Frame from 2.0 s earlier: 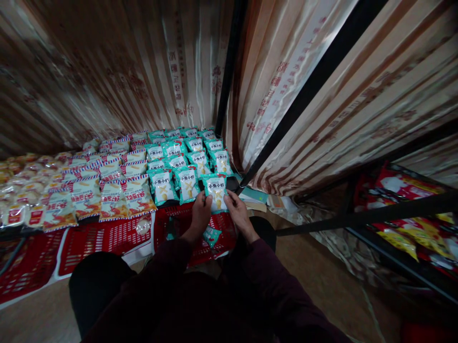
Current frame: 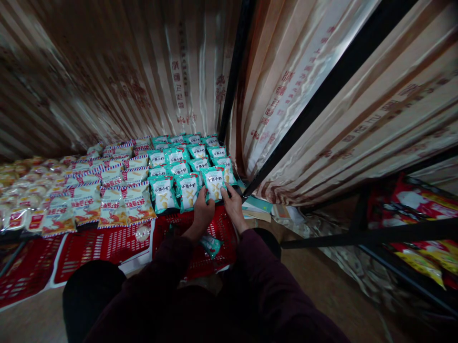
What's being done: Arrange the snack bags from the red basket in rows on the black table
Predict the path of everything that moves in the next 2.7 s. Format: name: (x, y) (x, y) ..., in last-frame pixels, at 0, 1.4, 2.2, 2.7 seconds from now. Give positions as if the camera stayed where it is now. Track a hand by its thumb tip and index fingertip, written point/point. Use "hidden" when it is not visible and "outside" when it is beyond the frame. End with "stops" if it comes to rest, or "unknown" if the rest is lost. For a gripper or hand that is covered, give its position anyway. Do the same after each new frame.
left hand: (210, 199)/(205, 186) (196, 212)/(200, 199) (194, 207)/(194, 193) (193, 208)/(193, 193)
right hand: (222, 188)/(222, 183) (218, 191)/(219, 184) (205, 192)/(215, 177) (206, 192)/(215, 177)

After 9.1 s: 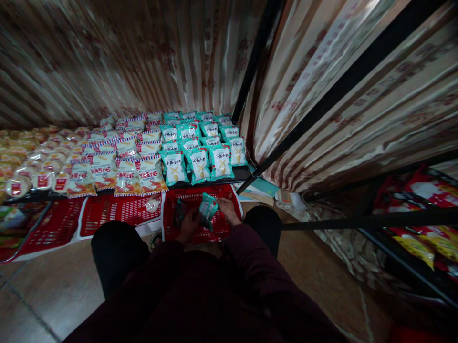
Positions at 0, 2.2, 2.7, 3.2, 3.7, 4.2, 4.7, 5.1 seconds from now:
left hand: (201, 215)/(200, 209) (206, 210)/(205, 207) (205, 209)/(206, 210) (200, 207)/(202, 210) (199, 205)/(202, 205) (205, 211)/(206, 209) stops

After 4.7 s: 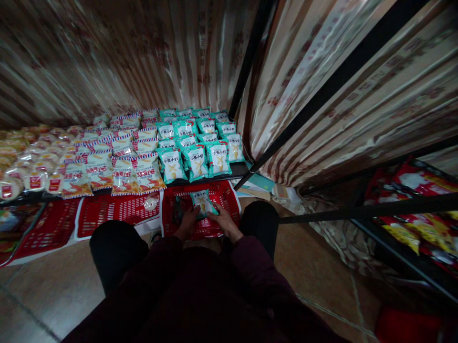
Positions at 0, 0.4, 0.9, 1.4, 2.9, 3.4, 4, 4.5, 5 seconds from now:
teal and white snack bag: (203, 205) (205, 205) (208, 205) (214, 203) (238, 166) (242, 159) (242, 154) stops
left hand: (202, 205)/(203, 205) (204, 207)/(204, 205) (209, 210)/(206, 204) (213, 213)/(210, 201) (232, 185)/(227, 171) (233, 180)/(230, 166) (232, 173)/(233, 163) (224, 178)/(231, 168) (218, 178)/(224, 167)
right hand: (207, 213)/(208, 203) (209, 215)/(211, 203) (216, 215)/(217, 198) (218, 212)/(221, 197) (239, 177)/(249, 163) (237, 169)/(253, 156) (238, 163)/(251, 149) (238, 160)/(246, 147) (240, 160)/(248, 147)

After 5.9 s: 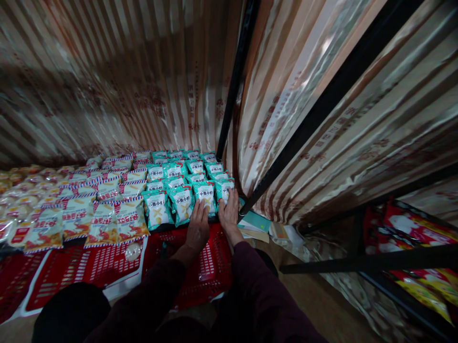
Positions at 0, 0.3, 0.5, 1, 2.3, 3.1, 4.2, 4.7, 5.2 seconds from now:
teal and white snack bag: (164, 251) (164, 251) (164, 251) (164, 251) (164, 251) (164, 251) hidden hidden (172, 264)
left hand: (204, 221)/(209, 208) (204, 220)/(209, 206) (204, 220)/(209, 206) (204, 223)/(209, 208) (197, 232)/(205, 217) (192, 238)/(200, 224) (172, 257)/(177, 244) (166, 265)/(166, 252) (171, 263)/(172, 251)
right hand: (223, 200)/(230, 189) (222, 200)/(229, 189) (221, 199)/(228, 188) (221, 201)/(230, 189) (219, 206)/(228, 194) (213, 217)/(221, 202) (182, 253)/(178, 238) unknown

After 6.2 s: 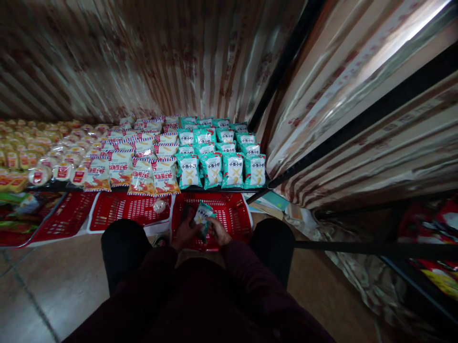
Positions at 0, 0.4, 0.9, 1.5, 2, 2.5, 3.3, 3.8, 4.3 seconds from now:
teal and white snack bag: (204, 218) (207, 219) (213, 224) (216, 224) (214, 221) (211, 213) (215, 213) (215, 209) (221, 204)
left hand: (201, 225)/(195, 216) (205, 229)/(199, 214) (212, 226)/(210, 218) (214, 219)/(212, 213) (210, 210)/(210, 209) (206, 204)/(206, 206) (211, 202)/(210, 206) (210, 200)/(208, 205) (213, 202)/(213, 201)

